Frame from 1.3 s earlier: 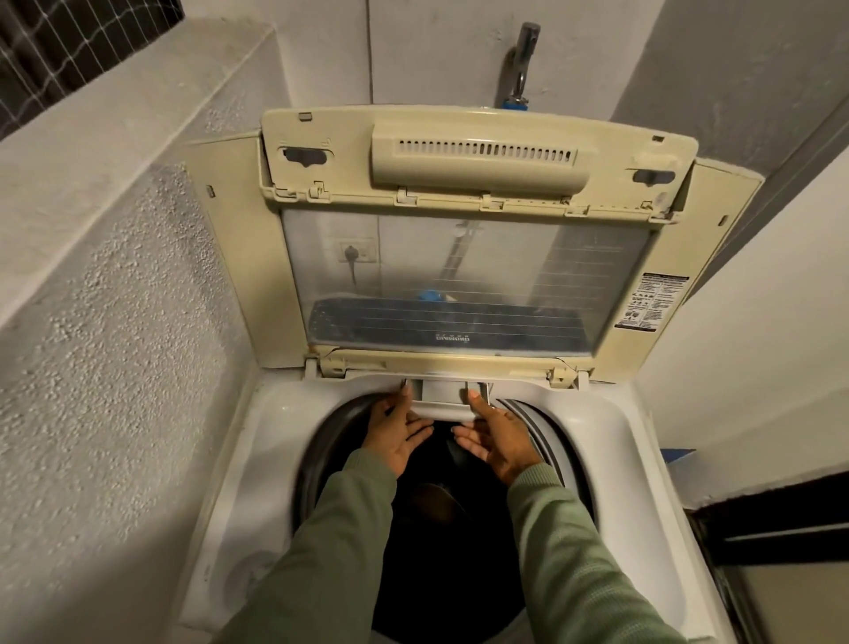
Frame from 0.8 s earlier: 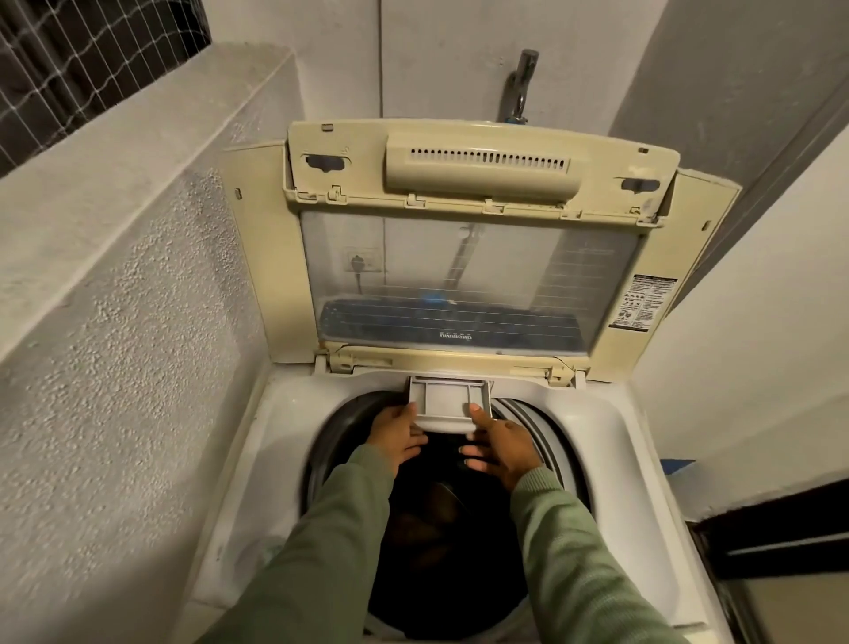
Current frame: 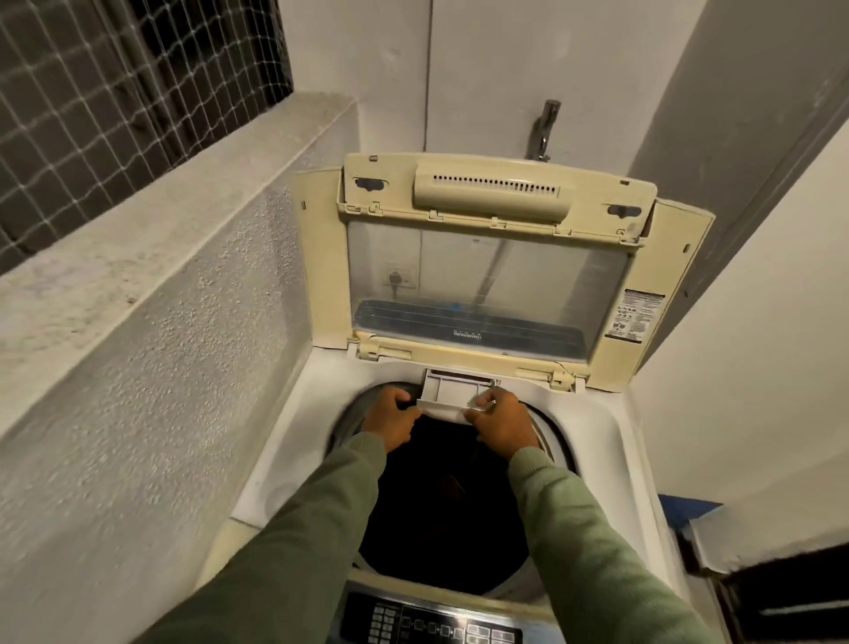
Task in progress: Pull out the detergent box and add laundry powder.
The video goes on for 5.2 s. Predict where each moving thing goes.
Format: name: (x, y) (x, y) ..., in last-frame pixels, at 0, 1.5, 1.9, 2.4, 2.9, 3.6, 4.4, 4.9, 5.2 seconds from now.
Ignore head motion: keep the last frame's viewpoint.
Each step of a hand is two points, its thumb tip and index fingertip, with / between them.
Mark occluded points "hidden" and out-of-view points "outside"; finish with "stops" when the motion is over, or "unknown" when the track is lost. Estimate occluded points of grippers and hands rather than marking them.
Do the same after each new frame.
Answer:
clear plastic tub of laundry powder: hidden outside outside outside (194, 408) (385, 366) (422, 361) (427, 360) (418, 363)
green plastic scoop: hidden outside outside outside (232, 381) (403, 351) (439, 337) (447, 364) (440, 379)
left hand: (417, 409)/(409, 402) outside outside outside (166, 420)/(171, 405) (358, 374)/(358, 349) (399, 360)/(406, 349) (408, 356)/(412, 346) (401, 359)/(403, 355)
right hand: (463, 414)/(476, 412) outside outside outside (282, 375)/(312, 355) (425, 351)/(417, 341) (443, 335)/(445, 338) (455, 342)/(446, 339) (463, 364)/(453, 362)

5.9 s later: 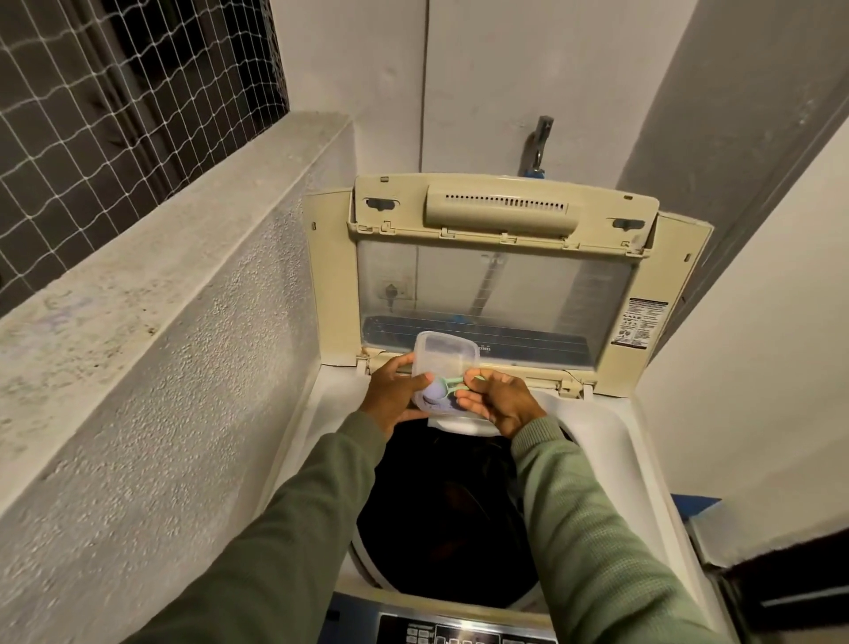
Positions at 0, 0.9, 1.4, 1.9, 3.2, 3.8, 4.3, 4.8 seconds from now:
clear plastic tub of laundry powder: (444, 372) (408, 389) (407, 407) (413, 406) (424, 401) (433, 396) (437, 407) (450, 381)
green plastic scoop: (447, 389) (484, 383) (481, 397) (486, 391) (443, 393) (453, 389) (459, 417) (451, 400)
left hand: (433, 374)/(423, 361) (382, 390)/(383, 389) (383, 408)/(385, 406) (388, 408)/(389, 407) (402, 396)/(403, 387) (413, 391)/(410, 382) (417, 389)/(416, 393) (437, 377)/(429, 370)
right hand: (466, 383)/(464, 378) (511, 383)/(506, 380) (507, 396)/(505, 394) (511, 403)/(510, 394) (471, 394)/(459, 393) (464, 373)/(462, 377) (467, 390)/(468, 395) (472, 397)/(468, 400)

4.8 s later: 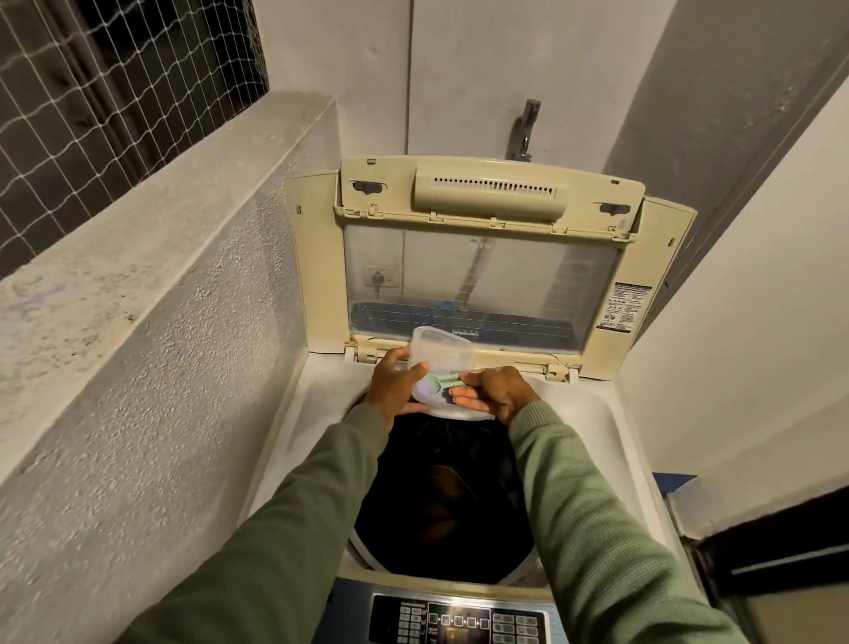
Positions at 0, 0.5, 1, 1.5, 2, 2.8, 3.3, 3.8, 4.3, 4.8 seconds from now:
clear plastic tub of laundry powder: (439, 367) (414, 369) (399, 392) (403, 396) (403, 396) (408, 393) (425, 387) (425, 384) (431, 381) (443, 373)
green plastic scoop: (440, 385) (447, 367) (475, 380) (466, 380) (466, 371) (468, 367) (421, 395) (437, 378) (449, 400) (439, 385)
left hand: (427, 363)/(419, 355) (391, 363)/(389, 361) (375, 384)/(376, 382) (378, 392)/(380, 388) (378, 391)/(380, 387) (383, 388)/(385, 379) (399, 378)/(404, 369) (408, 373)/(402, 364) (418, 369)/(413, 365) (426, 367)/(421, 361)
right hand: (462, 382)/(457, 384) (474, 365)/(469, 364) (507, 386)/(501, 380) (497, 385)/(488, 377) (495, 387)/(483, 377) (499, 373)/(490, 366) (446, 384)/(433, 384) (458, 367)/(444, 365) (461, 373)/(456, 375) (465, 380)/(460, 382)

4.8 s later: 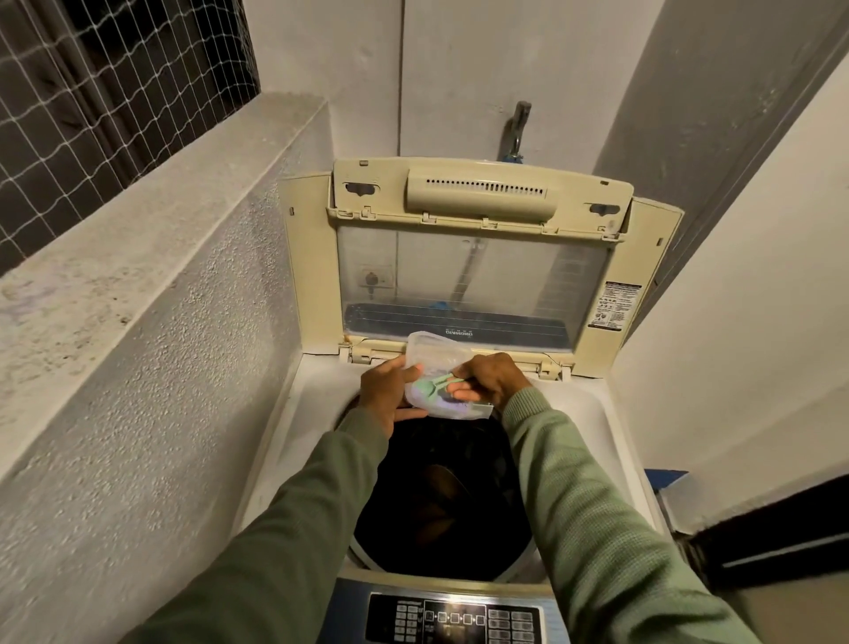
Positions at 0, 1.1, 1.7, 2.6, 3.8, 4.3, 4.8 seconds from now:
clear plastic tub of laundry powder: (438, 373) (399, 386) (401, 391) (404, 392) (414, 388) (422, 396) (418, 398)
green plastic scoop: (434, 385) (468, 378) (466, 372) (464, 387) (439, 369) (443, 375) (447, 379)
left hand: (421, 367)/(416, 361) (375, 380)/(371, 386) (380, 386)/(375, 391) (383, 386)/(378, 390) (391, 385)/(390, 392) stops
right hand: (459, 379)/(454, 382) (493, 378)/(488, 375) (494, 385)/(485, 377) (481, 388)/(473, 389) (470, 362)/(462, 363) (477, 368)/(464, 367) (467, 374)/(460, 374)

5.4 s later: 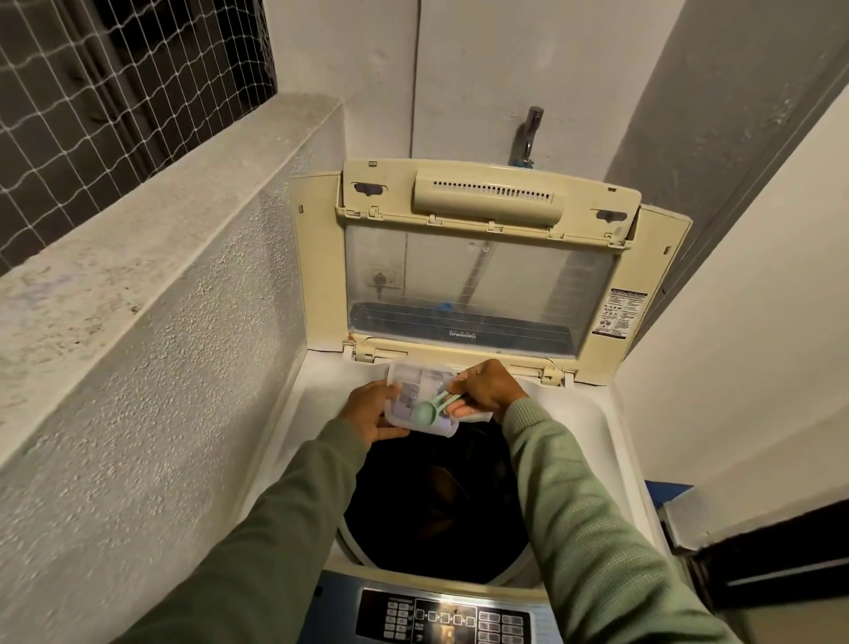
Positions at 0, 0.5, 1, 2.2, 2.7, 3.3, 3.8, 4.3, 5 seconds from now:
clear plastic tub of laundry powder: (422, 398) (418, 392) (392, 392) (392, 393) (400, 388) (338, 340) outside hidden hidden
green plastic scoop: (434, 406) (444, 385) (470, 384) (469, 378) (445, 363) (339, 332) (44, 316) outside outside
left hand: (399, 388)/(400, 388) (395, 382)/(398, 382) (368, 387)/(368, 391) (367, 389)/(369, 393) (371, 383)/(372, 391) (292, 336)/(299, 335) outside outside outside
right hand: (452, 393)/(450, 398) (470, 381)/(467, 381) (489, 387)/(486, 385) (481, 384)/(477, 382) (470, 356)/(466, 355) (365, 308)/(372, 307) (126, 270)/(136, 274) outside outside

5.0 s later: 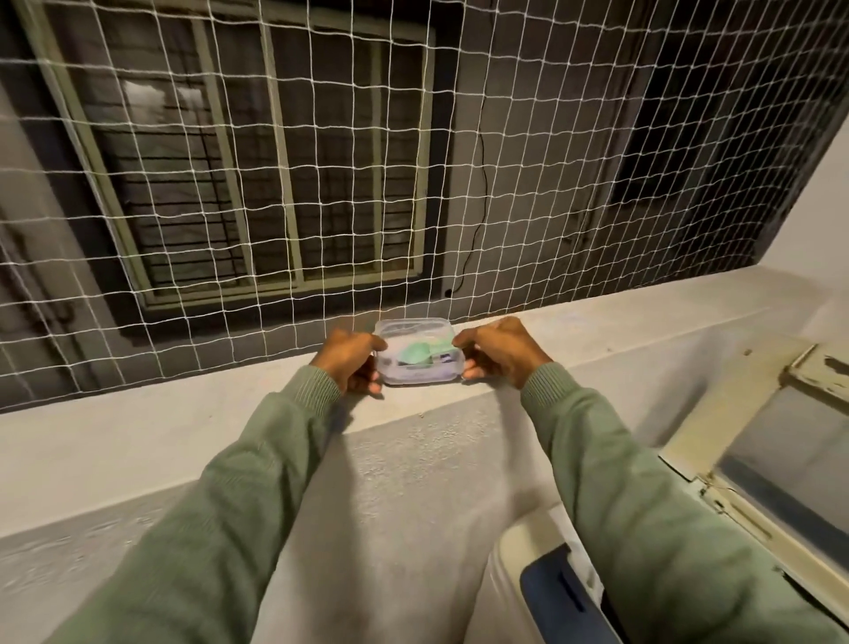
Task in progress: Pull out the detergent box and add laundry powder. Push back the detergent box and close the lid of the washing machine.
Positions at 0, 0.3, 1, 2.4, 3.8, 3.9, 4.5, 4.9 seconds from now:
left hand: (383, 349)/(384, 356) (358, 343)/(365, 342) (547, 419)/(529, 436) (730, 585)/(741, 574) (758, 604)/(783, 555) (757, 602)/(783, 556) (755, 593)/(774, 560) (763, 583)/(774, 560)
right hand: (455, 346)/(459, 355) (453, 343)/(457, 351) (532, 345)/(533, 359) outside outside outside outside outside

